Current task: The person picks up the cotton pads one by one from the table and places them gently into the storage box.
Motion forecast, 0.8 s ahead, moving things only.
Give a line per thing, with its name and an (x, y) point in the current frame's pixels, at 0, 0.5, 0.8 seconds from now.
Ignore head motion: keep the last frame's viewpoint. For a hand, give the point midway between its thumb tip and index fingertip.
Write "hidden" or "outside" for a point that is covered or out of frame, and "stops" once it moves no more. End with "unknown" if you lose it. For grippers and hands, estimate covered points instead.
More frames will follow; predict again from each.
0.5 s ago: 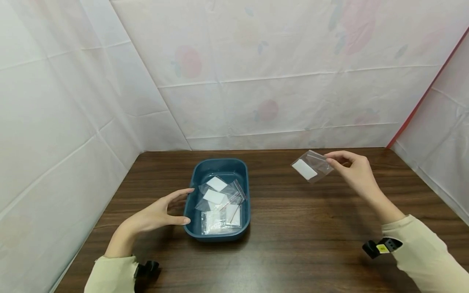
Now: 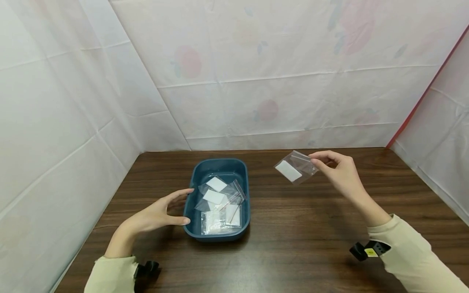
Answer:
cotton pad in a clear zip bag: (296, 167) (280, 172) hidden
right hand: (306, 159) (289, 163) unknown

